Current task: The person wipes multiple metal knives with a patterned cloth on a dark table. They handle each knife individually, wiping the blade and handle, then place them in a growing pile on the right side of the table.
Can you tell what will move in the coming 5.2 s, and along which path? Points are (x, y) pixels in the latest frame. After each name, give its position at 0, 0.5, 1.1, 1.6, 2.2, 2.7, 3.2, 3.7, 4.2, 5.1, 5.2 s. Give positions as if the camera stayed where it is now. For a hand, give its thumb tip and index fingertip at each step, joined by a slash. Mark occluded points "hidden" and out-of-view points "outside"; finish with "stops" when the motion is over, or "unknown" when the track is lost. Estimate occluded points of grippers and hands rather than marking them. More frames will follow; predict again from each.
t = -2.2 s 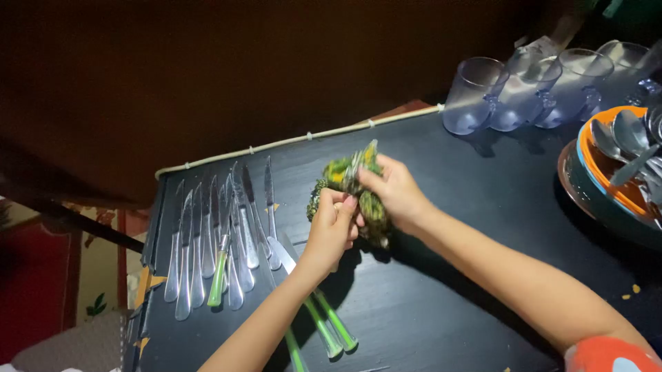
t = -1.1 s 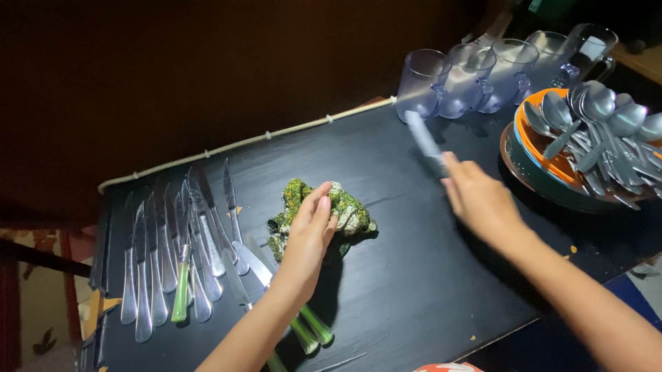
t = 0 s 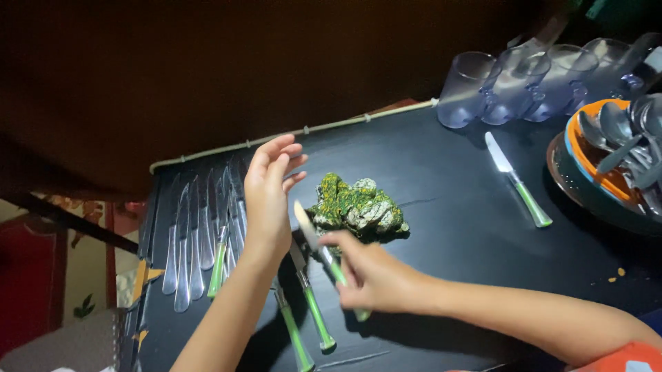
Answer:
green patterned cloth: (357, 210) (349, 214) (371, 173) (387, 149) (385, 204) (363, 226) (407, 234) (430, 221) stops
green-handled knife: (328, 258) (298, 159) (366, 177) (368, 177) (372, 163) (337, 195) (299, 179) (426, 135) (515, 179) stops
green-handled knife: (305, 284) (305, 284) (305, 284) (305, 284) (305, 284) (305, 284) (305, 284) (305, 284) (305, 284) (342, 228) (352, 174)
left hand: (286, 157)/(291, 141) (306, 164)/(323, 164) (350, 206)/(357, 203) (359, 195)/(362, 203) (340, 176)/(332, 173) (327, 157)/(343, 161) (261, 140)/(259, 129) (411, 233)/(406, 187) (398, 247)/(409, 224) (295, 164)/(304, 155) (318, 185)/(325, 186)
right hand: (342, 294)/(318, 247) (343, 224)/(341, 178) (360, 168)/(361, 151) (374, 147)/(374, 139) (366, 172)/(363, 172) (342, 215)/(344, 215) (375, 245)/(354, 186) (421, 160)/(416, 133) (512, 198)/(507, 171) (339, 223)/(338, 227) (353, 182)/(351, 188)

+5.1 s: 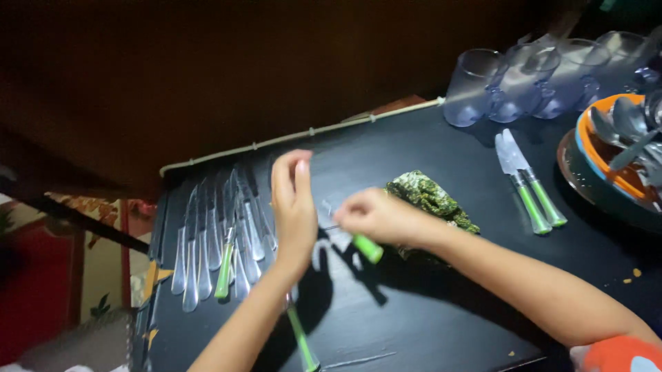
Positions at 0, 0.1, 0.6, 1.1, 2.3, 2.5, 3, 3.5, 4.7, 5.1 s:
green patterned cloth: (429, 207) (429, 207) (409, 211) (411, 168) (427, 199) (410, 200) (422, 189) (446, 156) (553, 228) (558, 207)
green-handled knife: (346, 227) (356, 174) (348, 208) (371, 210) (368, 175) (363, 169) (352, 158) (425, 166) (505, 190) (505, 178)
green-handled knife: (291, 308) (291, 308) (291, 308) (291, 308) (291, 308) (291, 308) (291, 308) (291, 308) (292, 289) (289, 289)
left hand: (298, 165)/(308, 157) (322, 186)/(329, 186) (352, 231)/(360, 237) (367, 239)/(358, 245) (355, 131)/(373, 127) (358, 130)/(380, 131) (351, 142)/(362, 138) (410, 171)/(403, 187) (319, 295)/(293, 301) (310, 306)/(293, 295)
right hand: (344, 222)/(344, 227) (358, 182)/(355, 188) (416, 215)/(384, 194) (391, 163)/(389, 166) (378, 182)/(377, 210) (356, 197)/(360, 185) (384, 154)/(398, 186) (430, 126)/(411, 135) (538, 220)/(527, 203) (541, 202)/(543, 186)

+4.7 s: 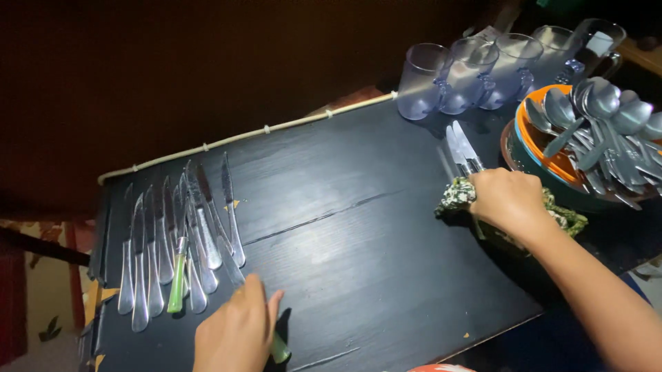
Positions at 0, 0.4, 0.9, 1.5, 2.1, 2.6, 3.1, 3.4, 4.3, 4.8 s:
green patterned cloth: (496, 212) (501, 190) (425, 179) (334, 200) (344, 216) (360, 245) (348, 227) (352, 211) (386, 257) (457, 203)
green-handled knife: (455, 178) (455, 167) (468, 174) stops
green-handled knife: (248, 295) (245, 295) (294, 230) (327, 211) (316, 203) (289, 215) (277, 194) (320, 217) (343, 217) (453, 176)
left hand: (281, 297)/(253, 306) (272, 309)/(254, 300) (291, 247)/(282, 230) (316, 215)/(327, 214) (327, 232)/(333, 205) (264, 174)/(273, 194) (257, 177)/(269, 166) (311, 203)/(300, 189) (331, 227)/(332, 208) (255, 241)/(263, 221)
right hand: (486, 204)/(476, 189) (488, 187)/(490, 172) (411, 143)/(402, 145) (323, 169)/(327, 168) (319, 187)/(315, 180) (309, 228)/(307, 220) (328, 206)/(322, 199) (322, 185)/(325, 184) (371, 247)/(365, 244) (480, 214)/(466, 195)

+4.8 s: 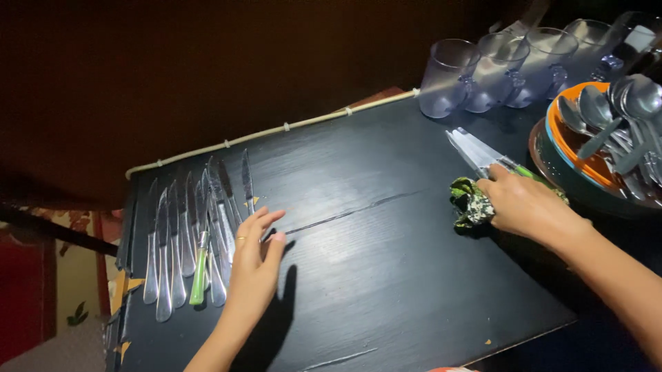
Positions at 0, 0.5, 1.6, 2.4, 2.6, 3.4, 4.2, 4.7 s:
green patterned cloth: (481, 204) (488, 198) (475, 223) (360, 214) (376, 183) (358, 215) (373, 226) (337, 282)
green-handled knife: (203, 246) (203, 246) (191, 237) (341, 205) (349, 192) (329, 182) (293, 152) (494, 169)
left hand: (279, 236)/(286, 216) (229, 252)/(237, 233) (191, 270)/(184, 268) (331, 222)/(337, 224) (334, 212)/(343, 223) (316, 154)/(328, 149) (231, 126)/(239, 116) (467, 130)/(459, 145)
right hand: (506, 215)/(492, 196) (515, 205)/(504, 187) (483, 214)/(478, 185) (342, 158)/(345, 156) (365, 124)/(372, 131) (340, 196)/(334, 188) (349, 180)/(365, 205) (350, 274)/(332, 251)

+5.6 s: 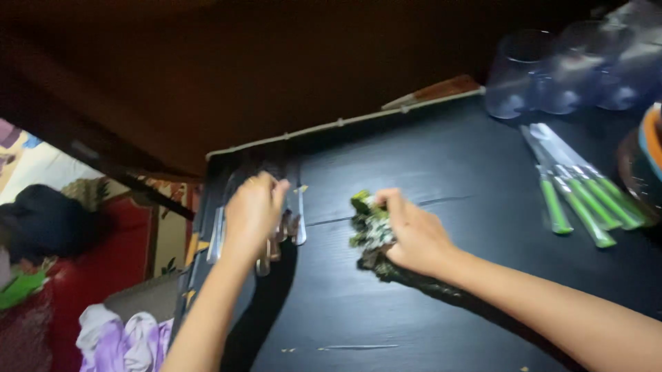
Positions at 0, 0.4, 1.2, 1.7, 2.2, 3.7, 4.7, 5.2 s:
green patterned cloth: (385, 243) (379, 246) (429, 168) (420, 154) (398, 180) (396, 229) (411, 188) (570, 102)
silver metal knife: (300, 196) (298, 192) (371, 170) (406, 184) (395, 172) (347, 186) (377, 222) (399, 186)
left hand: (287, 185)/(272, 193) (297, 209)/(289, 209) (359, 194)/(368, 198) (386, 204)/(395, 216) (380, 202)/(384, 214) (342, 168)/(361, 172) (389, 204)/(393, 211) (400, 165)/(403, 169)
right hand: (389, 246)/(380, 204) (374, 240)/(372, 212) (425, 152)/(415, 155) (412, 142)/(407, 157) (392, 171)/(393, 180) (366, 198)/(369, 186) (388, 157)/(406, 187) (590, 57)/(590, 41)

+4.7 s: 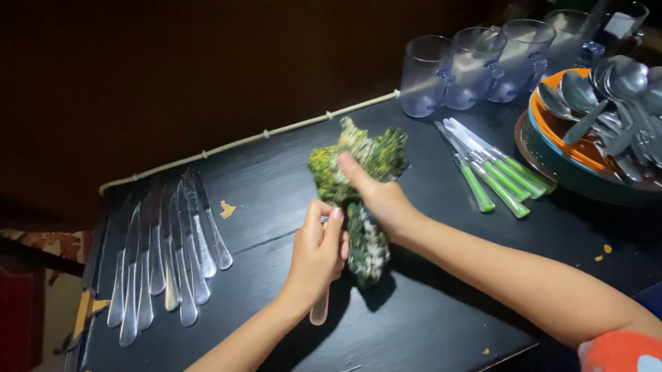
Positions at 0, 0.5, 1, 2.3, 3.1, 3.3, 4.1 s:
green patterned cloth: (357, 191) (490, 88) (485, 81) (354, 232) (329, 178) (329, 190) (387, 111)
silver metal knife: (327, 232) (345, 191) (401, 154) (397, 147) stops
silver metal knife: (211, 220) (211, 220) (211, 220) (242, 230) (326, 172) (343, 172) (359, 174)
left hand: (336, 212)/(342, 220) (341, 170)/(345, 175) (399, 136)/(385, 139) (241, 243)/(225, 247) (322, 210)/(329, 198) (324, 212)/(336, 214) (338, 210)/(347, 226)
right hand: (329, 158)/(352, 191) (501, 42)/(495, 32) (474, 40)/(474, 69) (387, 238)/(351, 158) (349, 184)/(342, 138) (335, 195)/(331, 182) (398, 81)/(385, 92)

